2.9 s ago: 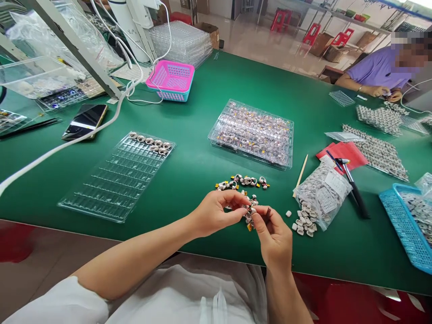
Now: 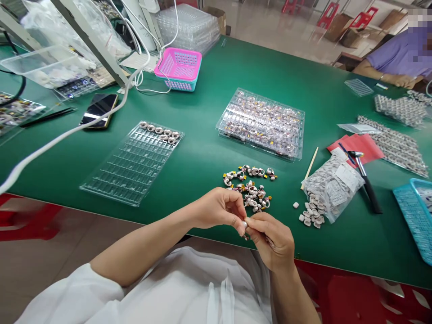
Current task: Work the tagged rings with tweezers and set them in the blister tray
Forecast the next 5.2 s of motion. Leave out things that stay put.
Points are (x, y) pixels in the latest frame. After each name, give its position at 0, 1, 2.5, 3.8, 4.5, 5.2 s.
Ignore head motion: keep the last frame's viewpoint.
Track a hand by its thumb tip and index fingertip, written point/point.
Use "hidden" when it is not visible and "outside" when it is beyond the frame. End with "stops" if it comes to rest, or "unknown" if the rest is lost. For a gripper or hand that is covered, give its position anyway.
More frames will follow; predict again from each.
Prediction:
metal tweezers: (248, 236) (263, 249) (272, 213) hidden (278, 213) (271, 216)
white ring with yellow tag: (244, 224) (250, 227) (254, 217) (251, 203) (254, 204) (251, 206)
left hand: (248, 236)/(241, 218) (258, 229)/(256, 226) (248, 214)/(266, 216) (254, 205)/(255, 198) (263, 208)/(260, 205) (259, 208)/(253, 205)
right hand: (248, 229)/(243, 224) (263, 232)/(251, 225) (258, 215)/(253, 219) (258, 208)/(255, 209) (262, 209)/(260, 211) (258, 211)/(250, 208)

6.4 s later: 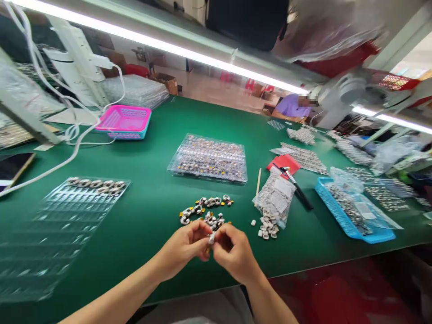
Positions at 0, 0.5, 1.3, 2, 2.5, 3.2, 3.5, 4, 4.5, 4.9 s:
metal tweezers: hidden (225, 230) (221, 233) (212, 260) (238, 238) (256, 241) (240, 236) (238, 234) stops
white ring with yellow tag: (212, 238) (213, 236) (210, 237) (207, 239) (201, 235) (209, 223) (207, 222) stops
left hand: (218, 239)/(212, 239) (211, 246)/(213, 242) (207, 246)/(208, 243) (203, 241)/(208, 236) (204, 237)/(204, 236) (214, 223)/(216, 219) (210, 220)/(212, 218) stops
right hand: (216, 248)/(215, 247) (213, 236)/(217, 242) (211, 239)/(211, 245) (214, 254)/(202, 248) (231, 237)/(219, 238) (246, 239)/(240, 234) (228, 236)/(226, 227) stops

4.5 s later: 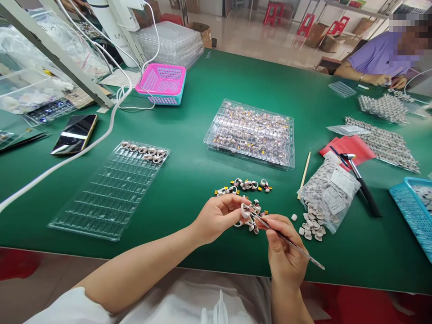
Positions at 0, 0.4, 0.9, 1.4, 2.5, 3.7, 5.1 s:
metal tweezers: (286, 238) (286, 238) (284, 237) (283, 232) (283, 222) (282, 225) (271, 226)
white ring with yellow tag: (246, 212) (246, 211) (245, 211) (245, 213) (247, 217) (245, 219) (252, 228)
left hand: (252, 212)/(250, 206) (252, 212)/(249, 206) (252, 212)/(250, 205) (252, 213)/(251, 209) (248, 216)/(251, 209) (251, 220)/(249, 220) (256, 230)/(261, 223)
right hand: (269, 233)/(270, 226) (269, 232)/(269, 224) (268, 231)/(268, 222) (269, 227)/(268, 221) (272, 218)/(268, 215) (268, 222)/(259, 218) (255, 226)/(259, 227)

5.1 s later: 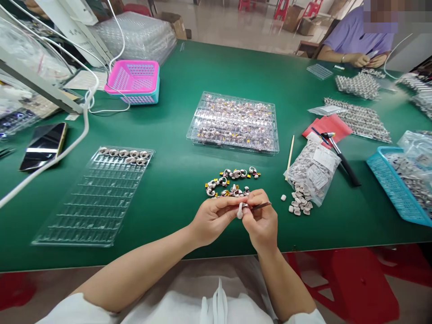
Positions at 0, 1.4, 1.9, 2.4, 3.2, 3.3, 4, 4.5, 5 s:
metal tweezers: (259, 206) (260, 206) (258, 203) (261, 200) (262, 204) (263, 214) (259, 247) (265, 242) hidden
white ring with yellow tag: (241, 211) (237, 200) (238, 202) (238, 204) (240, 208) (241, 208) (241, 211) (243, 214) (246, 214)
left hand: (244, 212)/(249, 205) (239, 197)/(240, 191) (242, 201)/(242, 197) (239, 202)/(240, 196) (242, 209)/(244, 205) (244, 210)/(244, 205) (245, 210)/(243, 206) (243, 214)/(245, 211) (243, 214)/(252, 208)
right hand: (245, 209)/(248, 209) (243, 211)/(241, 203) (240, 207)/(236, 208) (245, 205)/(242, 206) (244, 210)/(248, 207) (244, 213)/(247, 206) (247, 218)/(245, 214) (247, 220)/(246, 218) (251, 213)/(250, 207)

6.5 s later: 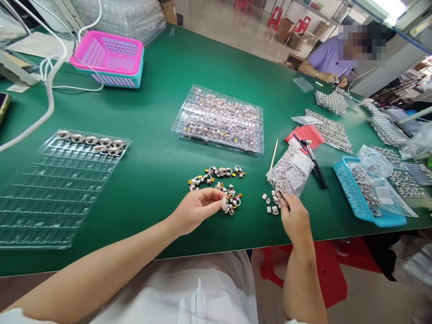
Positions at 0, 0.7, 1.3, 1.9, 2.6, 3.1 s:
metal tweezers: (284, 201) (284, 178) (280, 188) (275, 200) (259, 211) (240, 233)
small white cap: hidden hidden hidden (269, 196) (241, 202) (228, 204)
right hand: (283, 201)/(278, 194) (285, 183)/(283, 174) (283, 187)/(274, 181) (273, 199)/(269, 193) (244, 206)/(242, 203) (230, 212)/(229, 208)

